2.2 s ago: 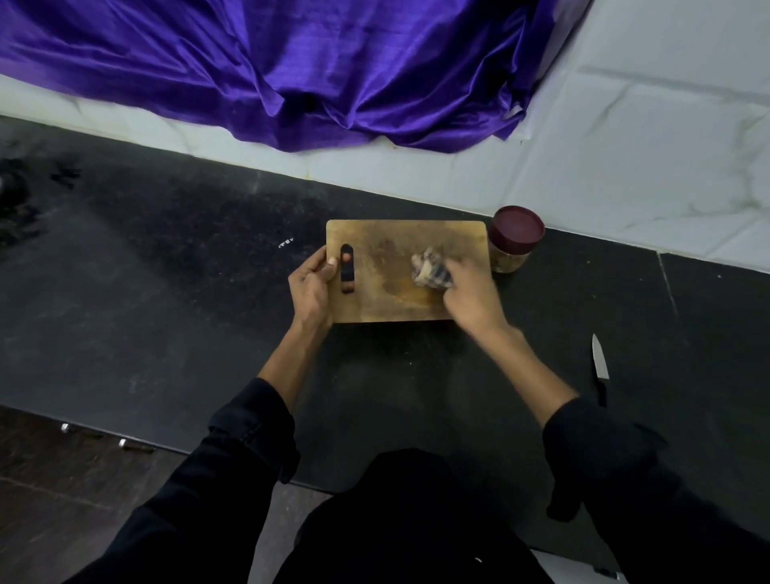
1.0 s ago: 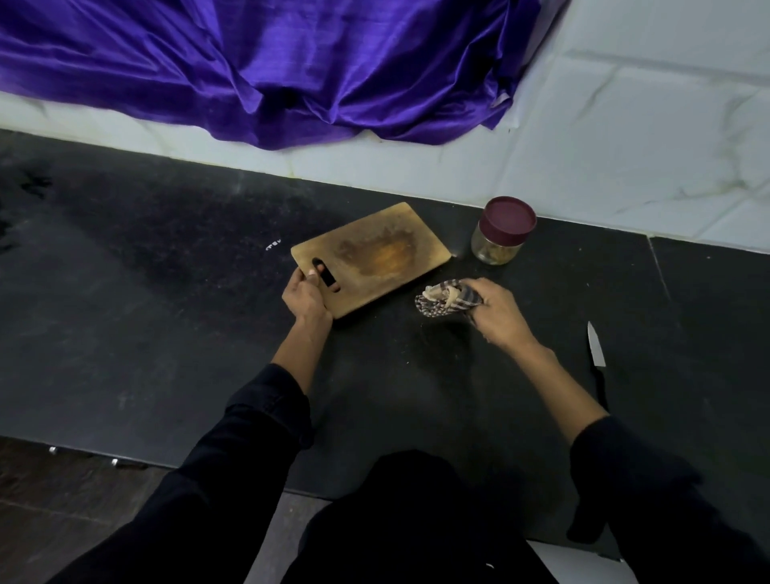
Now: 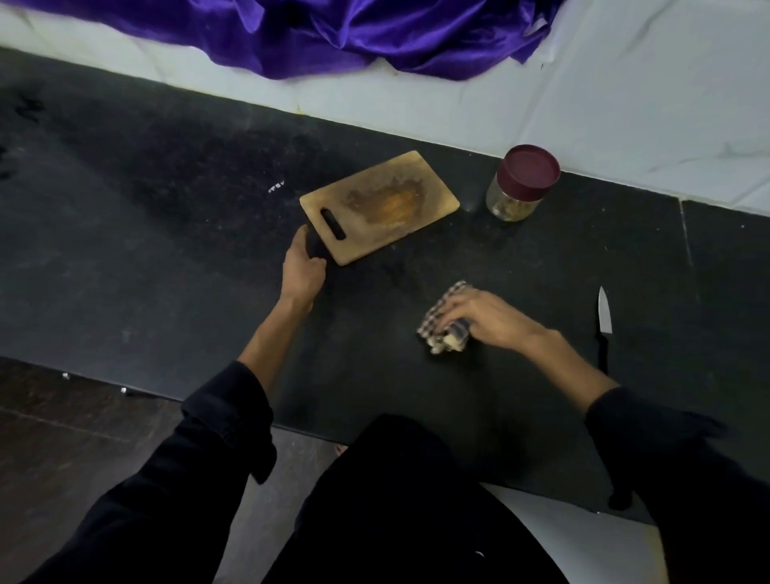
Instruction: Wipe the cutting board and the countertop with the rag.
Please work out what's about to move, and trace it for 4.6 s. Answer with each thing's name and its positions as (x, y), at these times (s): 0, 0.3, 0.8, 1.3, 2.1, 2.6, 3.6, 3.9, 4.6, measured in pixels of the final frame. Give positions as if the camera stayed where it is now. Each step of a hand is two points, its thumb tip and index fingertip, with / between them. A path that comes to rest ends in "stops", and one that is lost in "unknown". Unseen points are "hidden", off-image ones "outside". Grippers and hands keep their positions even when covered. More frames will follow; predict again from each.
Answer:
checkered rag: (445, 321) (388, 275) (462, 350) (456, 319) (458, 273) (460, 272) (492, 382) (530, 351) (593, 496)
left hand: (317, 272)/(309, 235) (315, 319)/(314, 280) (342, 348)/(352, 309) (360, 327)/(376, 291) (417, 273)/(435, 244) (414, 282)/(431, 264) (408, 325)/(436, 305) (421, 358)/(446, 340) (520, 397)/(554, 370)
right hand: (476, 321)/(441, 323) (429, 275)/(392, 264) (490, 346)/(459, 355) (480, 316)/(458, 326) (488, 256)/(466, 257) (494, 279)/(470, 270) (542, 392)/(504, 388) (566, 362)/(547, 359) (633, 515)/(615, 508)

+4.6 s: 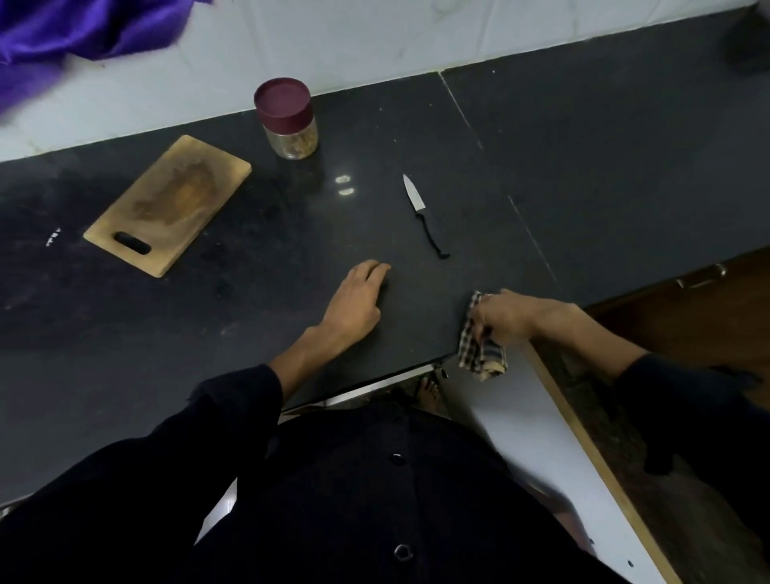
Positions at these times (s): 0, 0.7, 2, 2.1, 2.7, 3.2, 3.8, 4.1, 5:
wooden cutting board: (168, 204) (168, 204) (168, 204) (168, 204) (168, 204) (168, 204) (169, 204) (165, 202) (304, 223)
checkered rag: (481, 341) (472, 304) (390, 119) (386, 122) (398, 109) (398, 116) stops
left hand: (367, 297)/(384, 260) (388, 283)/(407, 246) (348, 148)/(349, 112) (347, 148)/(348, 115) (342, 177)/(344, 145) (200, 231)/(187, 206) (142, 250)/(126, 263) (127, 250)/(114, 258) (247, 248)/(232, 239)
right hand: (490, 334)/(481, 338) (484, 272)/(466, 286) (404, 97)/(400, 97) (401, 98)/(396, 98) (393, 120)/(387, 111) (278, 187)/(257, 181) (237, 163)/(236, 161) (237, 167)/(235, 170) (377, 220)/(371, 220)

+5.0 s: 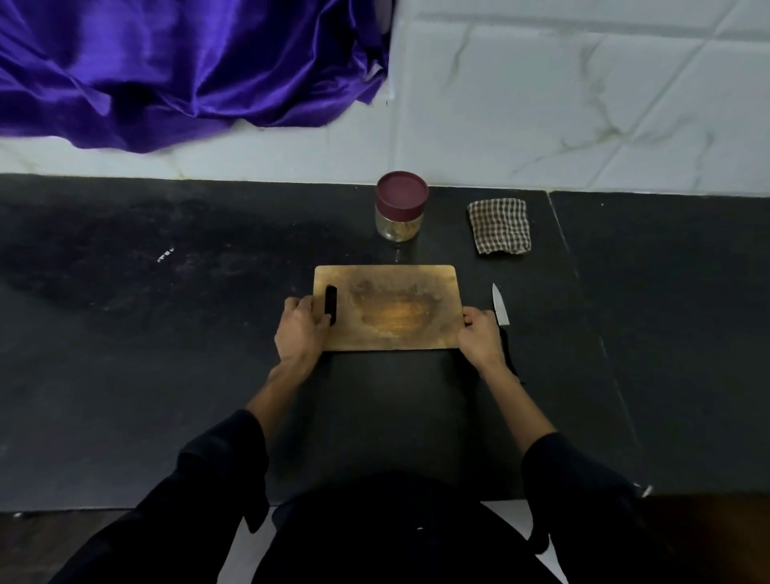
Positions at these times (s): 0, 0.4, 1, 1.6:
black-handled knife: (504, 326) (504, 326) (504, 329) (485, 299)
left hand: (328, 317)/(316, 303) (329, 313)/(312, 297) (426, 321)/(418, 284) (424, 320)/(416, 282)
right hand: (459, 324)/(451, 321) (465, 332)/(461, 312) (502, 336)/(518, 333) (480, 307)/(501, 300)

